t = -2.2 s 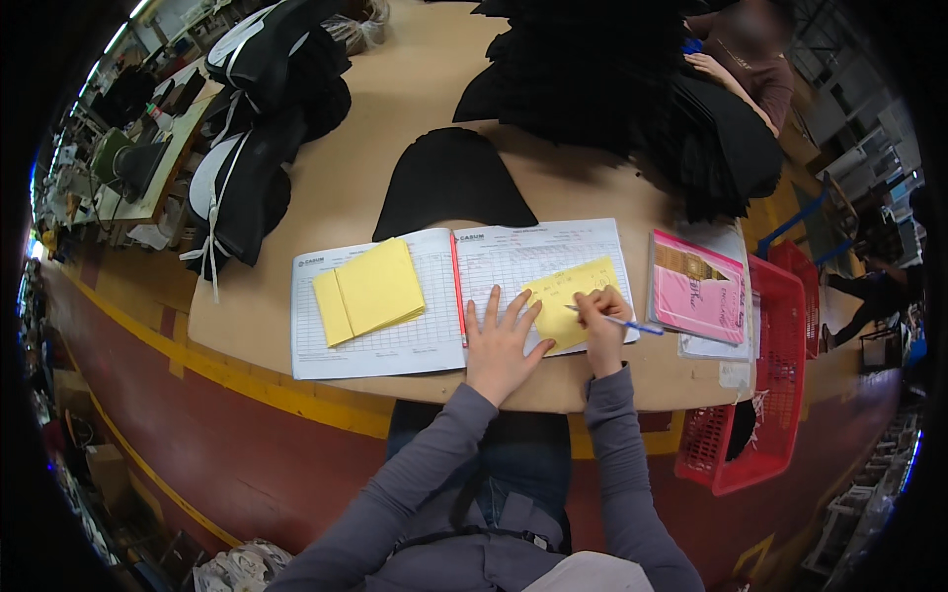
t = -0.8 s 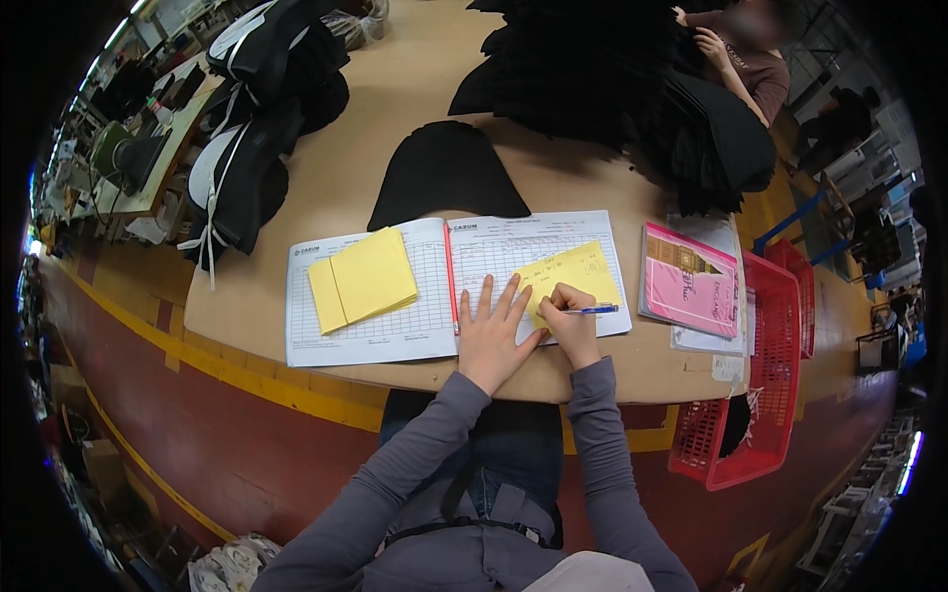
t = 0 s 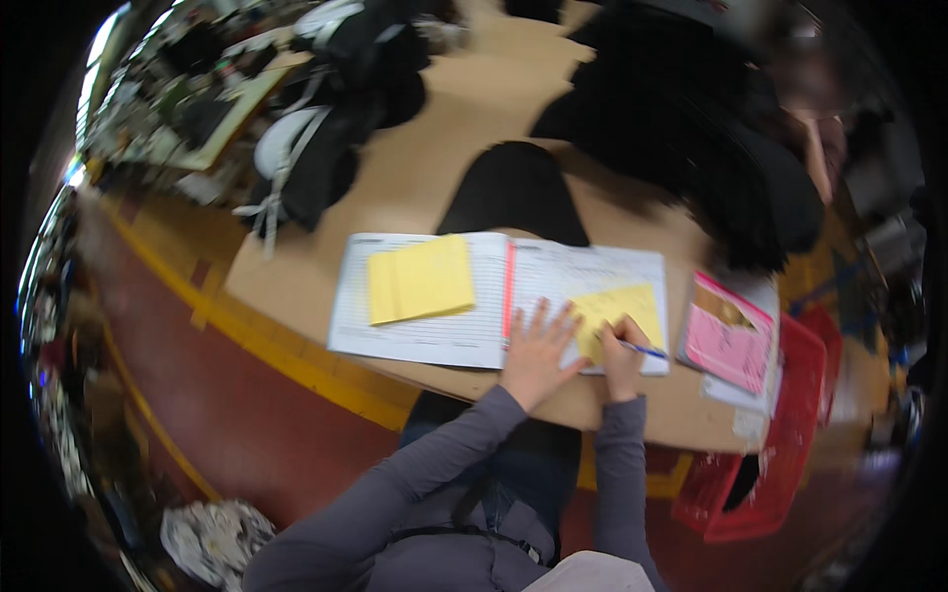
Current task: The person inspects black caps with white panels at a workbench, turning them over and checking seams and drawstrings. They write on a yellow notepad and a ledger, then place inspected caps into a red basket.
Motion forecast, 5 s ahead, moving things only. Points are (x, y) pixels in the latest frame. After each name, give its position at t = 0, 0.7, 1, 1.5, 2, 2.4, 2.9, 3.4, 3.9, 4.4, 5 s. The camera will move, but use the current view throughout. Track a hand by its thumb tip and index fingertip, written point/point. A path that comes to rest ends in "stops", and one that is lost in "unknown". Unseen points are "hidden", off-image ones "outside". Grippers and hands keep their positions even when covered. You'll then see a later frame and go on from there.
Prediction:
blue ballpoint pen: (633, 346) (641, 346) (639, 348) (673, 359) (636, 388) (635, 377) (630, 380) (630, 374) (632, 373) stops
right hand: (607, 324)/(616, 343) (616, 321)/(627, 341) (614, 328)/(626, 345) (655, 319)/(657, 339) (599, 355)/(611, 373) (600, 350)/(612, 368) (596, 349)/(609, 364) (596, 351)/(608, 369) (602, 348)/(612, 368) stops

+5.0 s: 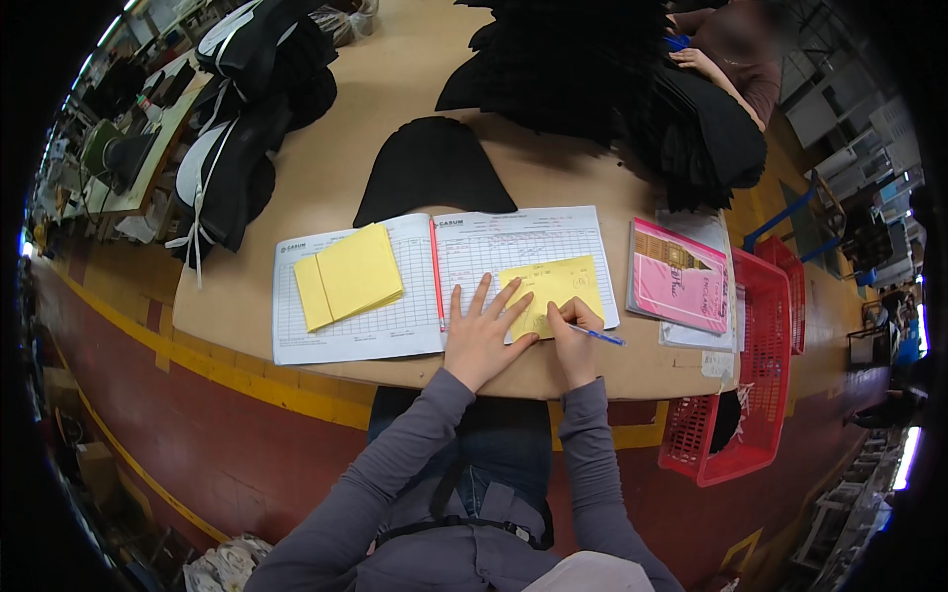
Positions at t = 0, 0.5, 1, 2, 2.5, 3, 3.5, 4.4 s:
blue ballpoint pen: (590, 332) (590, 329) (602, 318) (592, 310) (593, 309) (595, 309) (595, 308) (615, 311)
right hand: (552, 307)/(565, 325) (557, 302)/(570, 322) (564, 292)/(575, 313) (563, 287)/(576, 305) (566, 286)/(577, 305) (569, 285)/(579, 304) (570, 285)/(580, 304) (584, 282)/(591, 304)

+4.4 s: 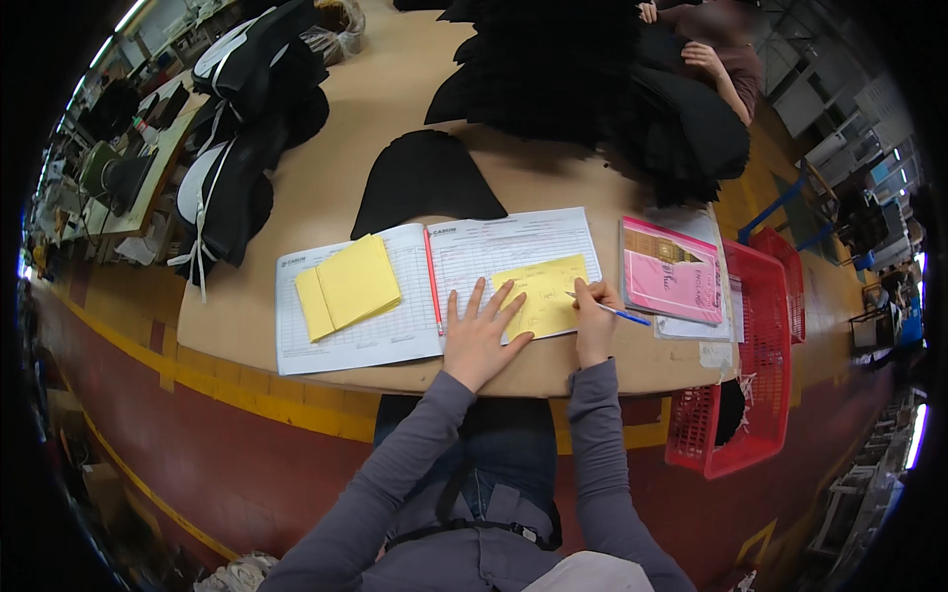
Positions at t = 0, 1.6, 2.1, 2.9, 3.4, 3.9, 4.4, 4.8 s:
blue ballpoint pen: (609, 308) (637, 328) (645, 292) (609, 277) stops
yellow paper slip with handwriting: (541, 297) (542, 301) (538, 303) (530, 337) (579, 305) (323, 215) (267, 200) (279, 195)
left hand: (529, 335)/(520, 296) (523, 336)/(516, 300) (516, 329)/(516, 298) (472, 347)/(491, 329) (318, 273)/(305, 252) (220, 219)/(217, 220) (227, 225)/(226, 225) (233, 227)/(233, 228)
right hand: (577, 282)/(586, 303) (623, 295)/(621, 313) (644, 291)/(630, 276) (584, 324)/(585, 294) (601, 318)/(619, 294) (353, 193)/(349, 168) (279, 172)/(275, 164) (298, 174)/(304, 156)

